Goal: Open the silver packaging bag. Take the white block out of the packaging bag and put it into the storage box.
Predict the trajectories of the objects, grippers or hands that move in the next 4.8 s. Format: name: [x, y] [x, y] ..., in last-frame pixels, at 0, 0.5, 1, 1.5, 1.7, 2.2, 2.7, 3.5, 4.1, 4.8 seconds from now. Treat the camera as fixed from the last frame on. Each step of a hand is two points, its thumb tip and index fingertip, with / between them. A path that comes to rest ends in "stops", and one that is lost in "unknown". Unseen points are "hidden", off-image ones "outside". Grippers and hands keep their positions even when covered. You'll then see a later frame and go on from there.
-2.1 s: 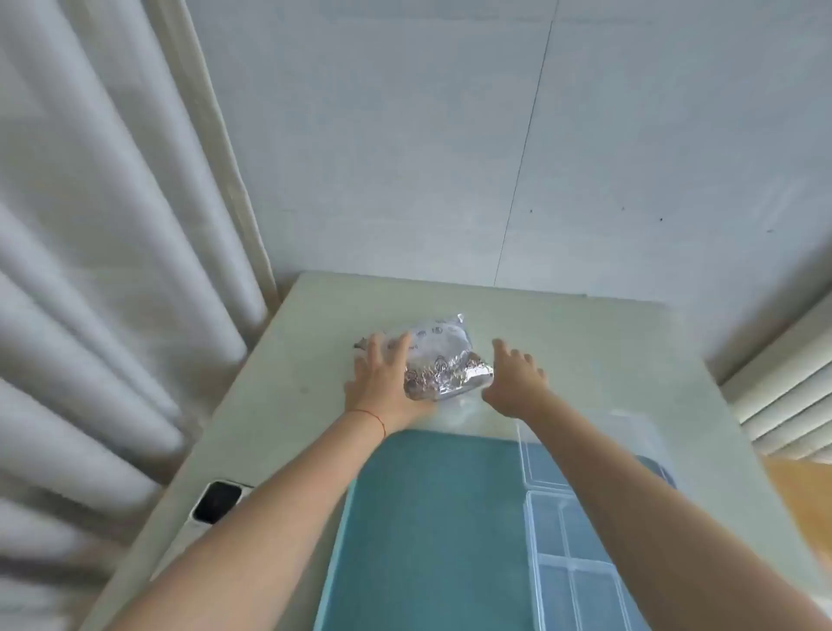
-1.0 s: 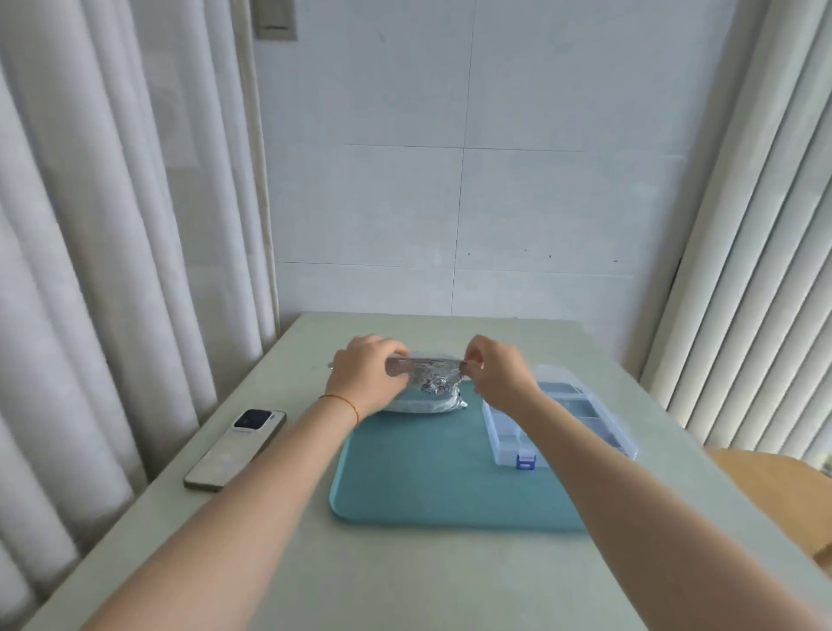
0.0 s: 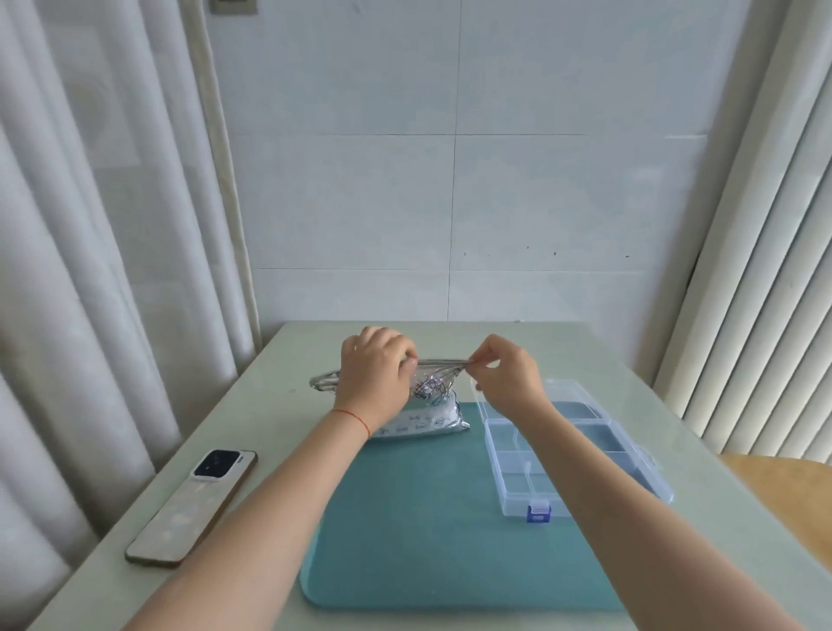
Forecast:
silver foil packaging bag: [419, 399] [413, 395] [415, 391] [405, 387] [405, 400] [401, 424] [411, 430] [430, 446] [413, 428] [413, 437]
stack of white square pads: hidden hidden hidden hidden hidden hidden hidden [404, 419] [395, 429] [386, 459]
left hand: [407, 360]/[410, 364] [330, 370]/[334, 373] [367, 358]/[368, 368] [366, 347]/[365, 357] [370, 375]/[368, 384] [376, 398]/[381, 389] [372, 401]/[394, 389] [395, 417]/[396, 434] [384, 431]/[373, 457] [374, 464]/[376, 481]
right hand: [473, 363]/[474, 365] [497, 357]/[487, 354] [476, 353]/[467, 334] [421, 393]/[426, 360] [415, 397]/[425, 378] [410, 422]/[414, 389] [442, 407]/[445, 410] [453, 444]/[442, 450] [440, 462]/[430, 421] [460, 468]/[469, 471]

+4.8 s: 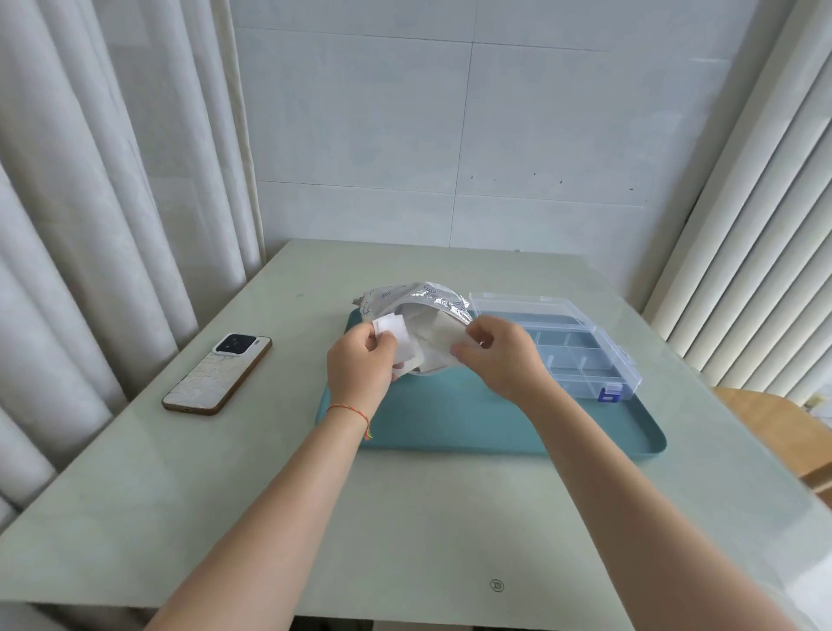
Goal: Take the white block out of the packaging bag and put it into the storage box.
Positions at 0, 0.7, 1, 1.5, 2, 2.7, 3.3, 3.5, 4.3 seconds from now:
stack of white square pads: [393, 337] [432, 359] [424, 350] [440, 354] [444, 351] [434, 382] [418, 374] [370, 343] [352, 358]
left hand: [383, 340]/[384, 356] [436, 338]/[452, 351] [419, 334]/[430, 336] [431, 348]/[444, 345] [437, 330]/[455, 338] [460, 369]/[466, 367] [447, 353]/[449, 349] [402, 329]/[392, 331] [386, 347]/[383, 353]
right hand: [459, 345]/[467, 348] [464, 356]/[481, 370] [465, 360]/[474, 373] [470, 344]/[473, 365] [454, 344]/[472, 365] [411, 414]/[421, 341] [413, 398]/[423, 328] [432, 353]/[425, 355] [414, 357]/[416, 356]

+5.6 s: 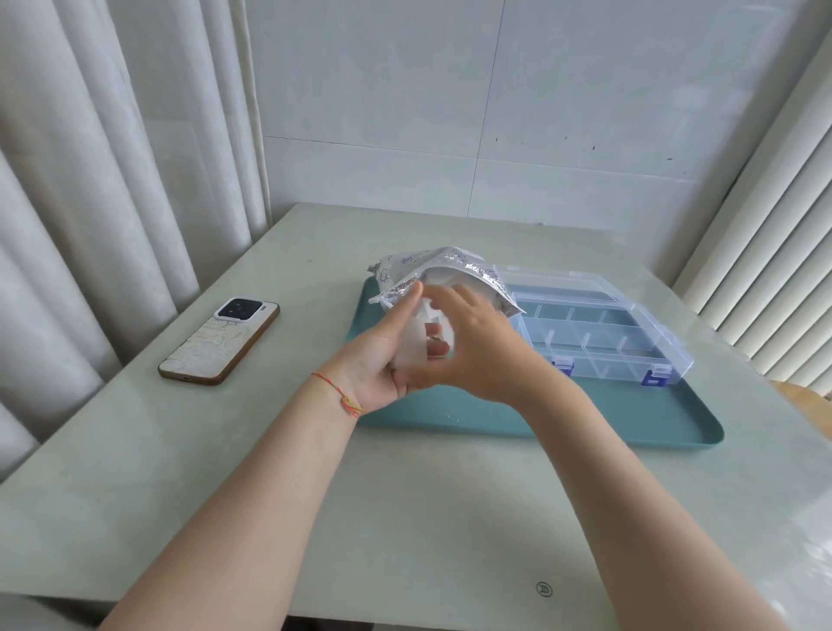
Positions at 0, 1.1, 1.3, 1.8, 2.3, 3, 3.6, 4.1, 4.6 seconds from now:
stack of white square pads: [413, 341] [414, 335] [418, 337] [427, 332] [416, 329] [430, 345] [420, 344] [409, 341] [418, 341]
left hand: [429, 284]/[458, 317] [410, 323]/[431, 327] [415, 320]/[436, 330] [422, 301]/[448, 315] [405, 316]/[429, 313] [421, 322]/[449, 327] [423, 331]/[439, 329] [406, 329]/[422, 325] [411, 320]/[430, 323]
right hand: [399, 362]/[413, 295] [477, 302]/[478, 307] [481, 310]/[478, 316] [448, 327]/[451, 337] [472, 315]/[461, 318] [459, 343]/[465, 350] [470, 315]/[479, 329] [458, 312]/[475, 312] [472, 306]/[477, 318]

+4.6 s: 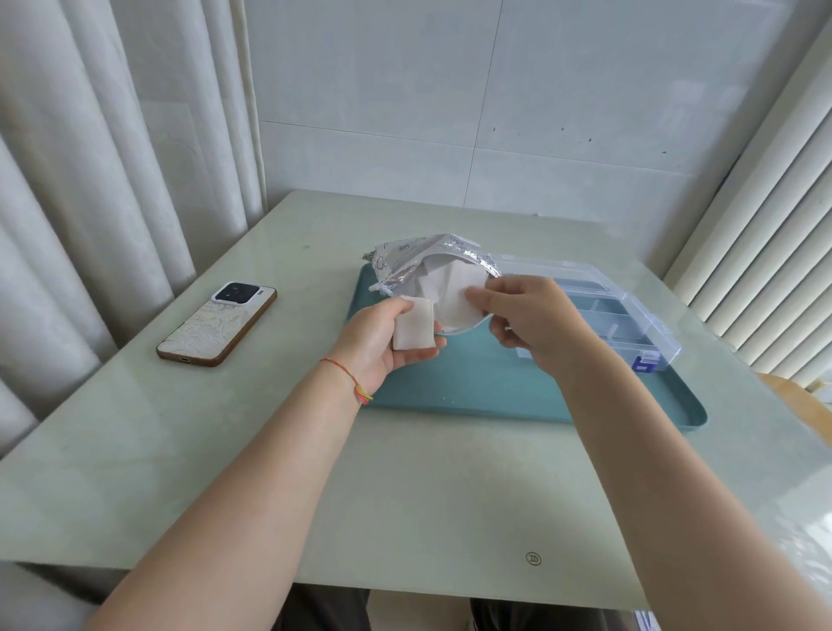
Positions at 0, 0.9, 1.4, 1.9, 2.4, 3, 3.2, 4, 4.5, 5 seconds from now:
stack of white square pads: [415, 325] [422, 309] [434, 333] [435, 336] [430, 337] [425, 322] [421, 313] [432, 314] [429, 319] [420, 325]
left hand: [408, 304]/[426, 308] [406, 289]/[431, 289] [435, 296]/[458, 312] [442, 319]/[460, 313] [436, 310]/[455, 313] [420, 297]/[440, 301] [406, 289]/[436, 293] [418, 298]/[443, 295] [423, 300]/[443, 293] [443, 317]/[456, 304]
right hand: [468, 291]/[473, 303] [457, 306]/[462, 312] [450, 319]/[463, 335] [414, 362]/[437, 303] [418, 357]/[435, 305] [427, 346]/[448, 292] [438, 322]/[447, 332] [414, 331]/[449, 310] [407, 329]/[446, 309] [429, 321]/[423, 309]

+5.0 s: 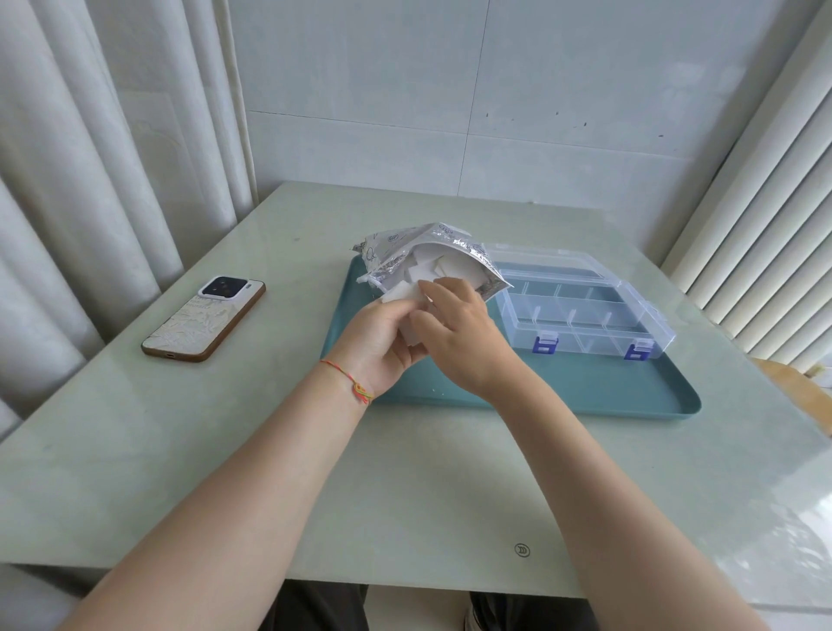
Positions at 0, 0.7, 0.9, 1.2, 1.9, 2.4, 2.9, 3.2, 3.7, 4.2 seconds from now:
silver foil packaging bag: [428, 259] [428, 259] [428, 259] [428, 259] [428, 259] [428, 259] [428, 259] [428, 259] [454, 271] [442, 259]
stack of white square pads: [408, 316] [415, 333] [417, 327] [416, 326] [442, 306] [598, 233] [529, 280] [526, 294] [538, 286] [538, 286]
left hand: [432, 307]/[445, 295] [451, 310]/[444, 304] [449, 319]/[453, 312] [457, 324]/[456, 310] [486, 320]/[496, 289] [543, 248]/[532, 213] [514, 284]/[506, 277] [512, 290]/[507, 288] [464, 257]/[463, 242] [388, 252]/[408, 252]
right hand: [417, 312]/[411, 300] [394, 361]/[408, 273] [400, 353]/[407, 259] [396, 364]/[398, 254] [464, 289]/[439, 277] [599, 226]/[596, 229] [533, 275]/[540, 267] [518, 294]/[538, 293] [504, 250]/[493, 270] [444, 277]/[474, 264]

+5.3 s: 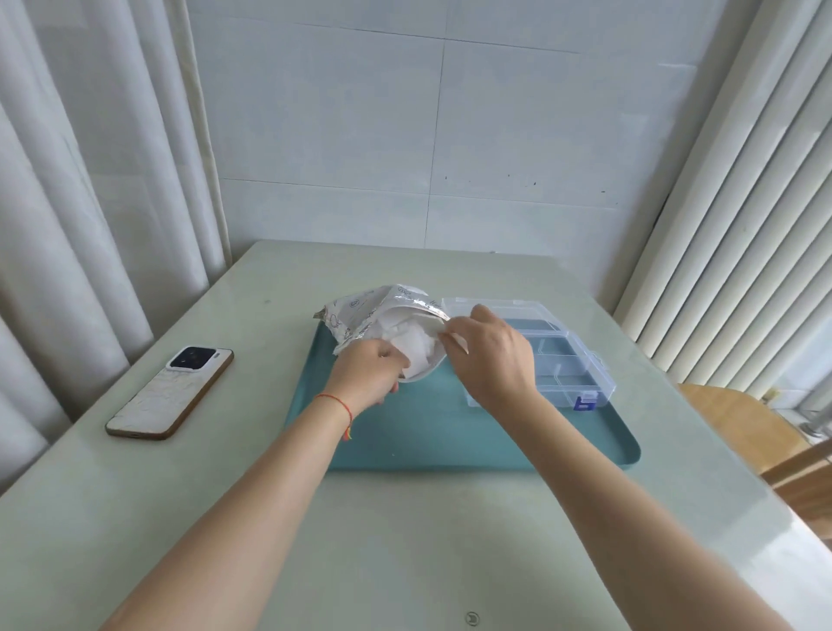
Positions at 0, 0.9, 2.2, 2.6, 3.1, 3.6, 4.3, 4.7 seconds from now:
stack of white square pads: [408, 351] [432, 368] [416, 400] [416, 399] [415, 391] [481, 345] [475, 351] [479, 373]
left hand: [393, 358]/[406, 364] [409, 359]/[432, 355] [450, 386]/[452, 377] [456, 395]/[459, 375] [451, 393]/[460, 362] [499, 375]/[496, 336] [470, 376]/[474, 372] [477, 393]/[477, 390]
right hand: [450, 337]/[455, 347] [444, 366]/[454, 375] [399, 430]/[402, 362] [399, 434]/[405, 359] [432, 396]/[416, 355] [497, 338]/[495, 338] [478, 335]/[487, 333] [471, 361]/[481, 363]

